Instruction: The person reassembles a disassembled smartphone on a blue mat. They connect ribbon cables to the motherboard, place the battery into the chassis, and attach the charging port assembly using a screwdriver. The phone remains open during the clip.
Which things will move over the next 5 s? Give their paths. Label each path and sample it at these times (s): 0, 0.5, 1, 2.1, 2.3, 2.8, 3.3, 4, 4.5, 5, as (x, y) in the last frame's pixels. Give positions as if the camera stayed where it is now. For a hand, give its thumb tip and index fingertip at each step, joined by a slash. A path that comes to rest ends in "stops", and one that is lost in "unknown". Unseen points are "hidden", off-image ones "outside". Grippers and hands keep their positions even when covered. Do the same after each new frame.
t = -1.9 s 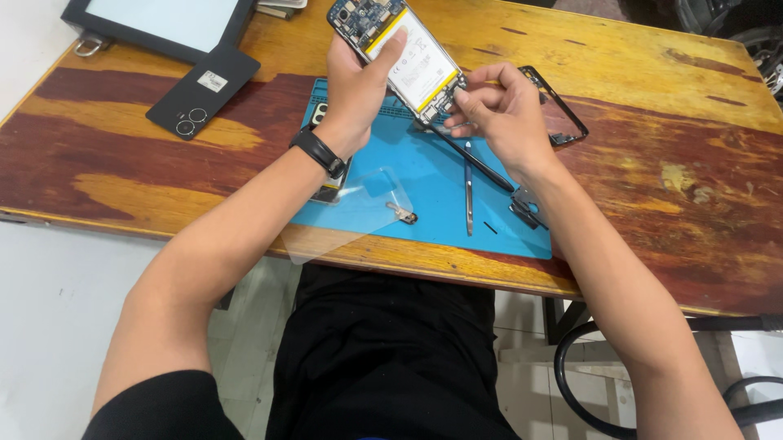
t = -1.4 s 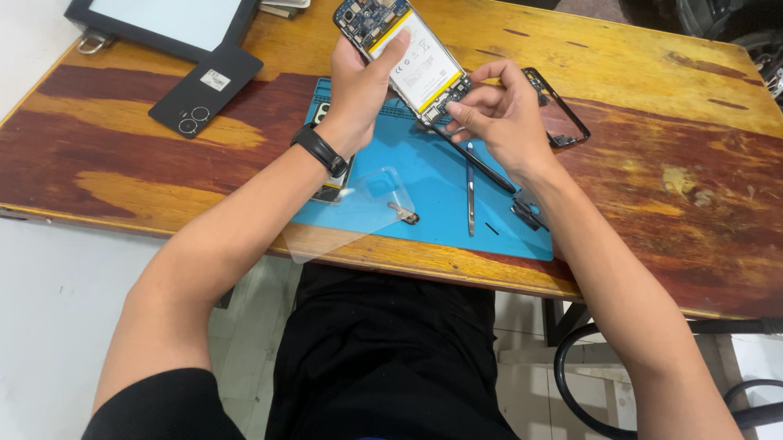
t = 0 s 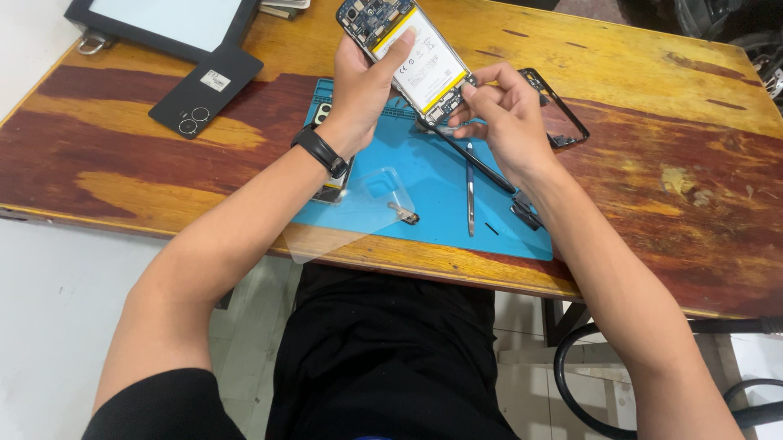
open smartphone chassis with white battery: (410, 54) (423, 31) (421, 37) (430, 78) (428, 72) (424, 44) (427, 40) (429, 40) stops
left hand: (408, 38)/(399, 28) (446, 95)/(421, 22) (451, 99)/(414, 23) (441, 86)/(450, 88) (444, 90)/(450, 81) (445, 99)/(423, 33) (441, 106)/(422, 21) (442, 95)/(420, 24) (446, 104)/(423, 25) (444, 97)/(418, 25)
right hand: (467, 88)/(467, 86) (467, 88)/(469, 81) (465, 89)/(460, 87) (475, 78)/(452, 97) (473, 81)/(447, 99) (465, 92)/(450, 103) (464, 91)/(443, 102) (461, 100)/(448, 100) (458, 102)/(453, 106) (469, 95)/(455, 103)

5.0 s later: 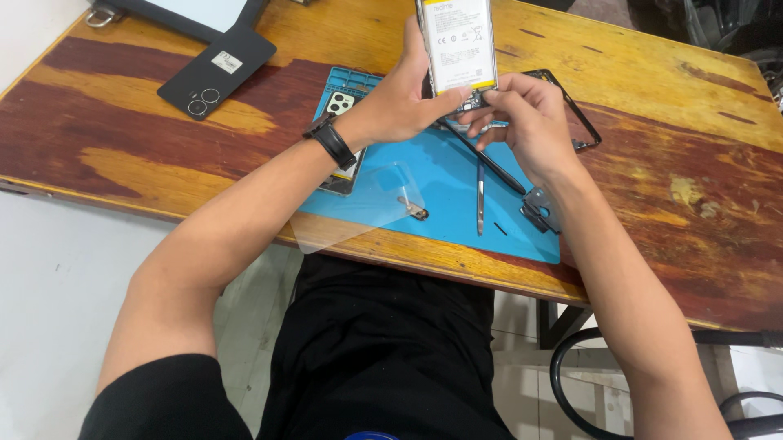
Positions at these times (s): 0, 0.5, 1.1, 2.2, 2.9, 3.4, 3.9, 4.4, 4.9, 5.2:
open smartphone chassis with white battery: (458, 34) (467, 28) (477, 41) (485, 75) (485, 83) (483, 74) (487, 72) (493, 68) (497, 61) (507, 45)
left hand: (463, 92)/(442, 16) (465, 81)/(460, 9) (466, 87)/(461, 23) (469, 136)/(483, 62) (473, 139)/(479, 73) (466, 120)/(477, 57) (475, 131)/(485, 53) (476, 117)/(492, 60) (478, 90)/(479, 33) (474, 108)/(473, 79)
right hand: (489, 92)/(474, 99) (489, 87)/(476, 103) (473, 95)/(467, 95) (469, 118)/(472, 129) (469, 127)/(473, 136) (486, 132)/(483, 130) (491, 126)/(485, 126) (494, 122)/(488, 125) (500, 113)/(493, 115) (511, 99)/(498, 96)

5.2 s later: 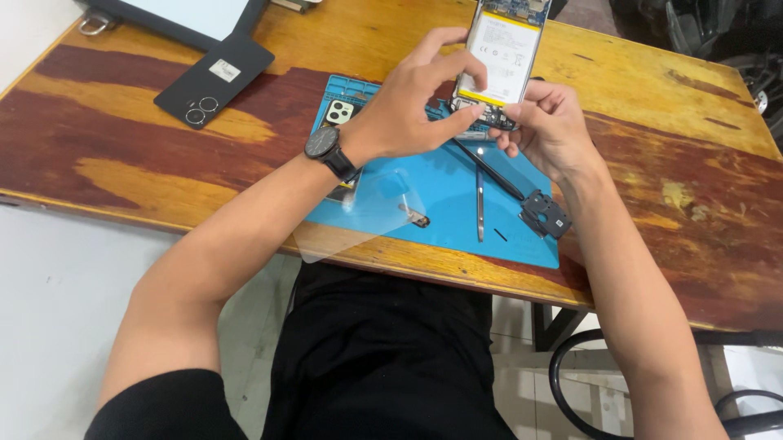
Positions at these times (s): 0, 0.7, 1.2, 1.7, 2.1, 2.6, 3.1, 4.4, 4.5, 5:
open smartphone chassis with white battery: (504, 51) (502, 59) (501, 60) (500, 59) (508, 59) (498, 66) stops
left hand: (473, 114)/(472, 86) (474, 102)/(465, 93) (481, 106)/(470, 98) (484, 110)/(480, 89) (473, 119)/(464, 110) (475, 104)/(464, 98) (474, 115)/(462, 103) (475, 108)/(470, 98) stops
right hand: (508, 104)/(495, 102) (492, 120)/(480, 110) (488, 122)/(480, 107) (495, 116)/(482, 105) (498, 116)/(484, 106) (499, 115)/(481, 109) (499, 120)/(485, 109) (494, 119)/(481, 116) (493, 120)/(480, 116) (487, 123)/(479, 115)

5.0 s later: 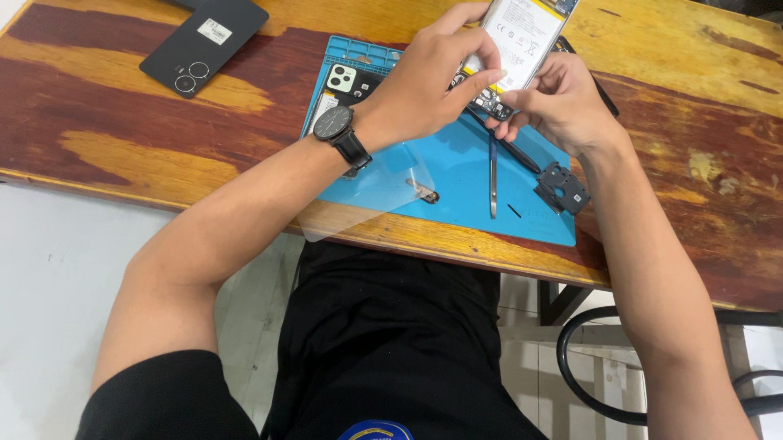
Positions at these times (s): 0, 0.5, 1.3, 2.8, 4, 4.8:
open smartphone chassis with white battery: (521, 34) (520, 32) (520, 36) (534, 42) (441, 30) (448, 34)
left hand: (495, 78)/(486, 67) (504, 86)/(509, 43) (499, 99)/(508, 46) (520, 96)/(526, 49) (487, 23)/(478, 25) (484, 13)/(492, 52)
right hand: (504, 95)/(495, 86) (512, 90)/(502, 82) (513, 100)/(499, 93) (522, 105)/(510, 75) (505, 102)/(511, 78) (505, 106)/(515, 84)

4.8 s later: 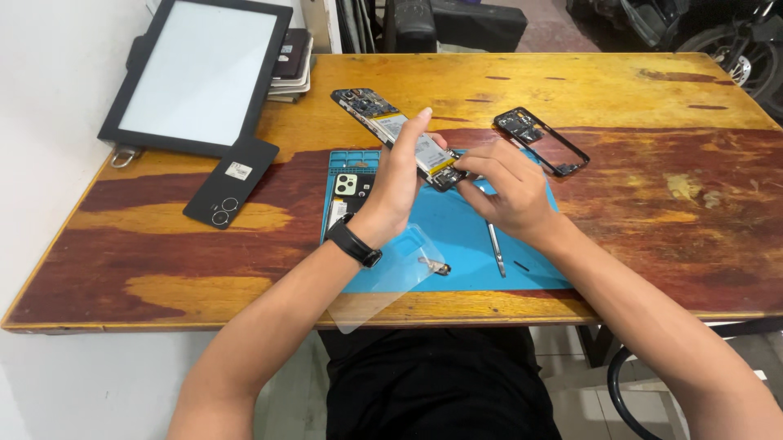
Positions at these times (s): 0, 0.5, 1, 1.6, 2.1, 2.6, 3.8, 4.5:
open smartphone chassis with white battery: (399, 136) (407, 129) (411, 123) (420, 113) stops
left hand: (422, 116)/(439, 139) (450, 167)/(445, 125) (450, 130)/(395, 103) (458, 154)/(442, 137) (459, 167)/(443, 149) (453, 147)/(444, 148) stops
right hand: (460, 177)/(460, 162) (469, 171)/(472, 156) (469, 169)/(472, 153) (470, 165)/(472, 151) (469, 167)/(472, 152) (467, 163)/(473, 146) stops

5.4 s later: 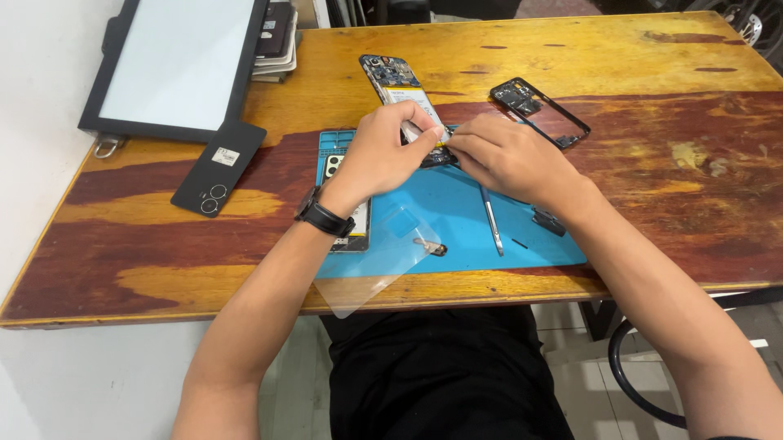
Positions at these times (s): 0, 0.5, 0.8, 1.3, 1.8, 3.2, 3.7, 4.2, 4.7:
open smartphone chassis with white battery: (410, 109) (403, 105) (400, 103) (401, 96) (411, 85) (459, 122) (449, 100) stops
left hand: (437, 134)/(428, 135) (433, 124)/(424, 127) (432, 118)/(425, 121) (437, 111)/(431, 112) (451, 121)/(440, 119) (456, 114)/(473, 134) (461, 126)/(417, 45) (461, 130)/(410, 61) (466, 139)/(410, 47)
right hand: (459, 157)/(453, 143) (461, 165)/(445, 143) (447, 161)/(447, 141) (458, 146)/(454, 127) (466, 143)/(470, 124) (493, 134)/(490, 123) (478, 137)/(484, 134) (468, 145)/(484, 127) (470, 147)/(487, 131)

